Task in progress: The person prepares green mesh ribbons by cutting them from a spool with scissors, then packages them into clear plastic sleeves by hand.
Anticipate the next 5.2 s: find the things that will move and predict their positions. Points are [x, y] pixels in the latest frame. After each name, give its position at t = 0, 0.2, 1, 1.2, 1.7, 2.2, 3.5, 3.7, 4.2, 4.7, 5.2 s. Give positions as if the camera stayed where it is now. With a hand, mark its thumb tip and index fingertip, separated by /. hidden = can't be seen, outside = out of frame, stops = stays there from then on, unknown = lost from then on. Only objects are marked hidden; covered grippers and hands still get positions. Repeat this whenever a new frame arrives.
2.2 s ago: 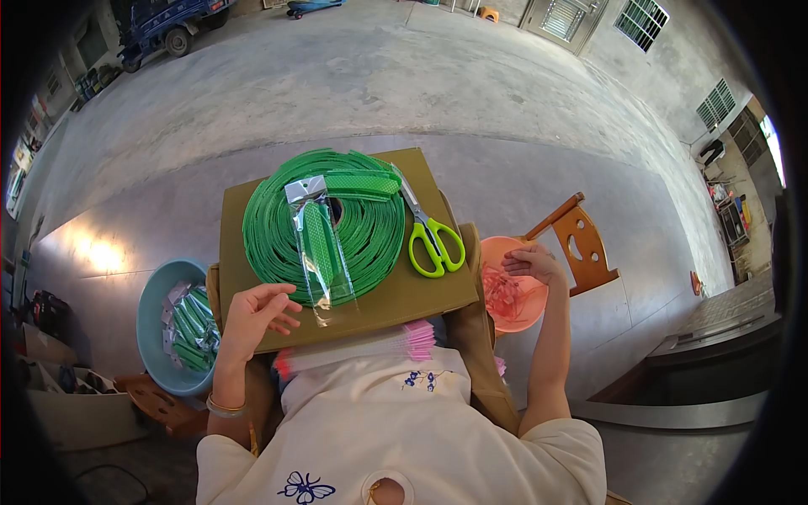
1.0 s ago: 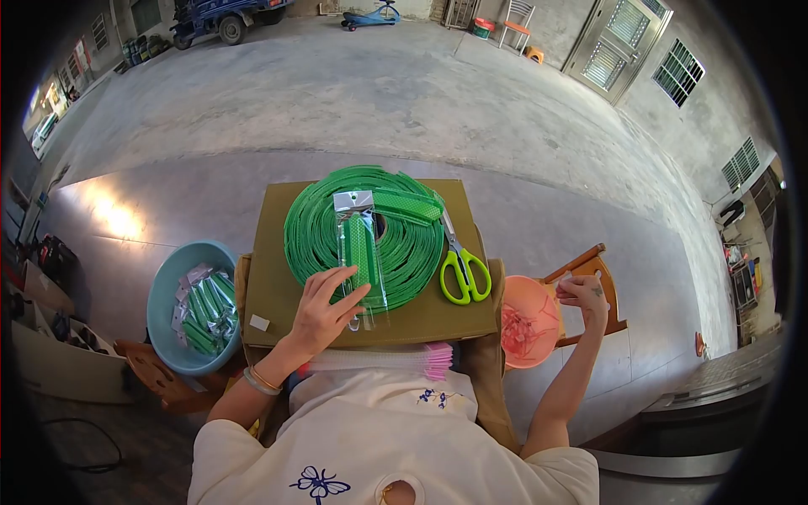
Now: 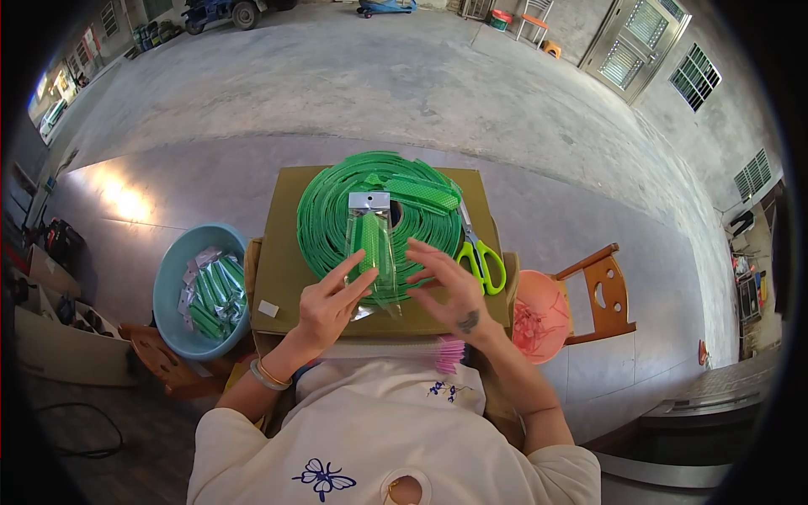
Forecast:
left hand: [361, 290]/[372, 270] [368, 296]/[375, 281] [371, 300]/[372, 291] [369, 297]/[371, 289] [373, 298]/[376, 291] [370, 297]/[372, 287] [380, 301]/[383, 289] [374, 308]/[370, 302] [363, 299]/[357, 300] [362, 298]/[356, 305] [364, 302]/[357, 307]
right hand: [419, 287]/[413, 259] [388, 294]/[383, 274] [553, 271]/[545, 275] [541, 310]/[543, 311] [538, 292]/[533, 295] [517, 255]/[520, 245] [400, 304]/[401, 298] [402, 309]/[405, 303] [397, 296]/[401, 303] [395, 293]/[402, 294] [402, 283]/[405, 280]

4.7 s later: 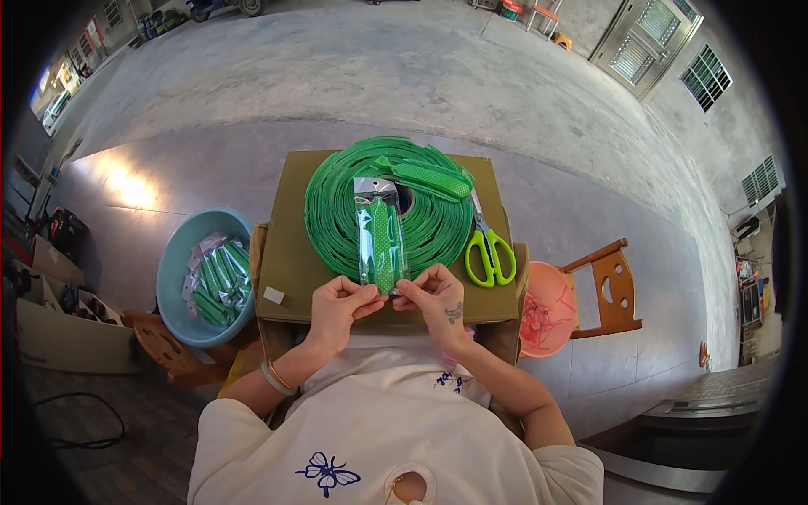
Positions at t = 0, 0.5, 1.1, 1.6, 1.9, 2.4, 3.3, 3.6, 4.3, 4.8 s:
clear sleeve packed with green ribbon: [380, 237] [381, 237] [388, 214] [197, 257] hidden hidden hidden hidden hidden hidden
length of green mesh ribbon: [432, 179] [432, 179] [432, 179] [432, 179] [432, 179] [448, 179] [266, 234] [267, 238] [249, 264] [273, 282]
left hand: [371, 286]/[364, 292] [373, 290]/[365, 295] [379, 281]/[381, 281] [208, 266]/[199, 276] [242, 217]/[227, 199] [455, 185]/[442, 164] [289, 250]/[273, 209] [327, 294]/[323, 281] [318, 302]/[311, 273] [332, 305]/[326, 298]
right hand: [405, 281]/[412, 282] [413, 271]/[415, 268] [409, 273]/[426, 265] [507, 232]/[508, 226] [510, 236]/[512, 233] [485, 249]/[488, 243] [480, 250]/[482, 244] [481, 250]/[483, 244] [485, 251]/[488, 244] [486, 252]/[490, 244]

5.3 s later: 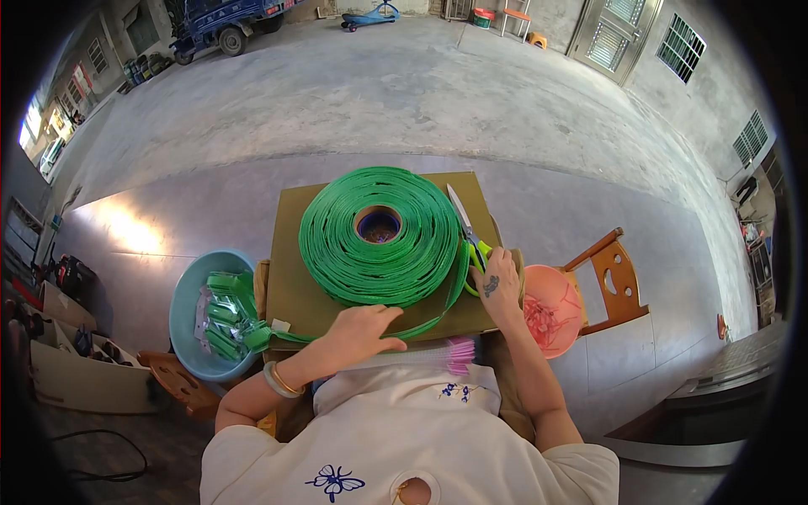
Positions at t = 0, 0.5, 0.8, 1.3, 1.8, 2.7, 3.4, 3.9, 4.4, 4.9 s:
green-handled scissors: [473, 244] [509, 231] [473, 276] [441, 280] [424, 292] [424, 293] [495, 245] [489, 256] stops
length of green mesh ribbon: [297, 337] [346, 322] [329, 284] [324, 313] [316, 316] [315, 318] [272, 254] [325, 187] [394, 214] [377, 236]
left hand: [402, 348]/[396, 315] [425, 271]/[421, 276] [368, 201]/[367, 208] [369, 240]/[370, 236] [366, 241]/[365, 241] [365, 244]/[365, 244] [269, 186]/[272, 189] [392, 102]/[390, 96] [415, 208]/[418, 194] [406, 197]/[407, 188]
right hand: [475, 269]/[492, 256] [508, 245]/[502, 251] [502, 304]/[471, 307] [458, 301]/[446, 316] [439, 317]/[440, 326] [435, 327]/[441, 327] [497, 269]/[509, 261] [463, 205]/[455, 170] [500, 105]/[486, 105] [390, 211]/[369, 222]

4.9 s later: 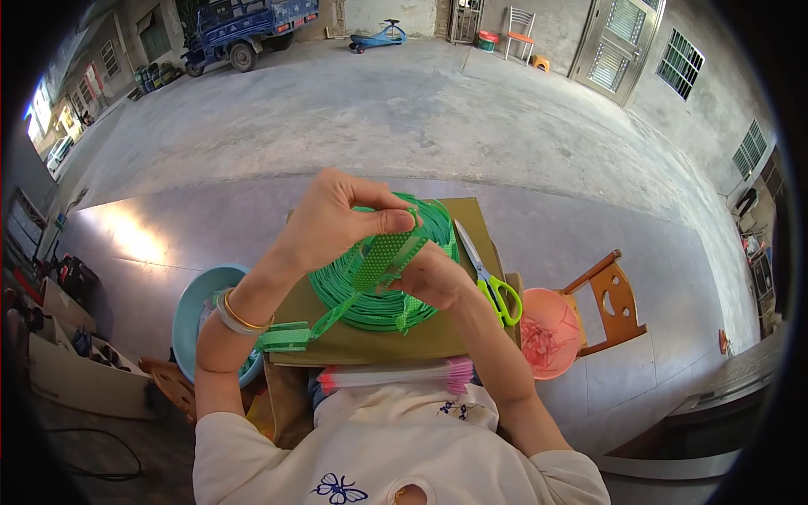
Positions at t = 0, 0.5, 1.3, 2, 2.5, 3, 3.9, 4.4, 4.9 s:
length of green mesh ribbon: [383, 259] [422, 219] [439, 221] [394, 215] [470, 209] [452, 219] [416, 229] [485, 204] [477, 229]
left hand: [411, 224]/[412, 216] [407, 208]/[404, 183] [327, 249]/[327, 246] [415, 153]/[410, 158] [350, 301]/[357, 298] [346, 264]/[348, 250] [435, 167]/[433, 166] [420, 297]/[434, 282] [345, 320]/[351, 309]
right hand: [394, 236]/[375, 246] [420, 196]/[399, 199] [506, 181]/[488, 171] [388, 189]/[357, 202] [529, 158]/[521, 159] [481, 181]/[471, 181] [437, 199]/[384, 206] [490, 173]/[482, 164] [501, 193]/[495, 185]

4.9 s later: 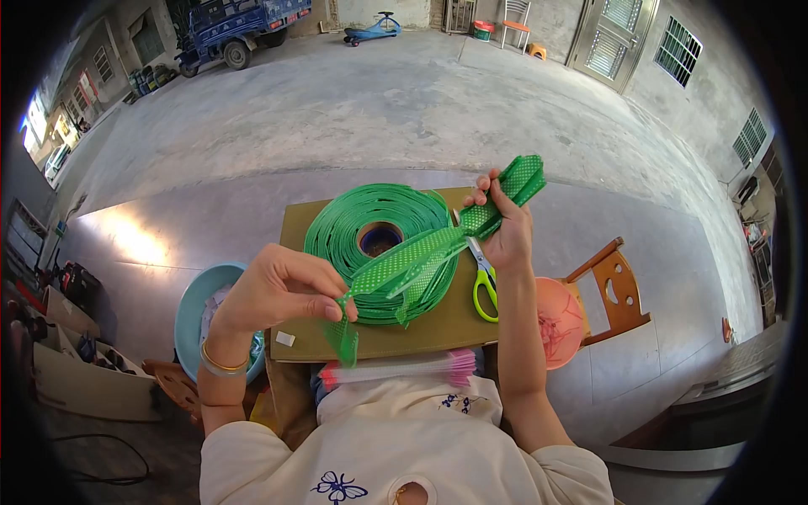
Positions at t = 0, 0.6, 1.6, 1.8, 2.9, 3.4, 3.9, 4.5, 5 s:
length of green mesh ribbon: [473, 218] [410, 244] [396, 267] [401, 267] [383, 254] [389, 289] [424, 234] [425, 241] [445, 222]
left hand: [339, 316]/[345, 305] [371, 223]/[383, 206] [391, 224]/[391, 219] [388, 223]/[388, 218] [374, 219]/[380, 236] [377, 252]/[398, 227] [357, 242]/[375, 220] [392, 275]/[398, 266] [397, 263]/[399, 258]
right hand: [498, 181]/[492, 173] [423, 217]/[413, 215] [379, 280]/[360, 265] [384, 284]/[362, 268] [404, 265]/[403, 251] [391, 267]/[380, 257] [426, 222]/[399, 222] [435, 224]/[405, 223] [435, 220]/[417, 212]

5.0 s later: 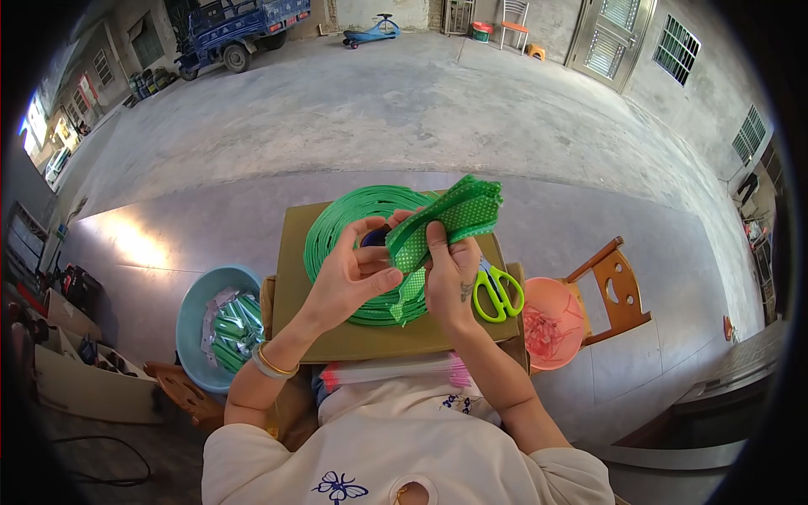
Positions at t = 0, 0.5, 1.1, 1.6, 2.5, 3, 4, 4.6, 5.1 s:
length of green mesh ribbon: [443, 222] [444, 223] [415, 241] [443, 235] [421, 245] [425, 254] [380, 293] [392, 272] [381, 258]
clear plastic sleeve with white header: hidden hidden hidden hidden [389, 247] [353, 240] [329, 217] [367, 203] [358, 230]
left hand: [397, 263]/[399, 259] [411, 276]/[412, 277] [373, 274]/[373, 261] [397, 378]/[394, 369] [371, 280]/[378, 254] [346, 251]/[353, 227] [364, 282]/[395, 268] [369, 276]/[390, 267] [373, 274]/[387, 261]
right hand: [434, 221]/[416, 213] [434, 223]/[415, 216] [421, 252]/[418, 269] [440, 239]/[429, 254] [419, 247]/[405, 256] [419, 250]/[406, 266] [371, 284]/[369, 295] [388, 288]/[379, 298] [393, 267]/[383, 282]

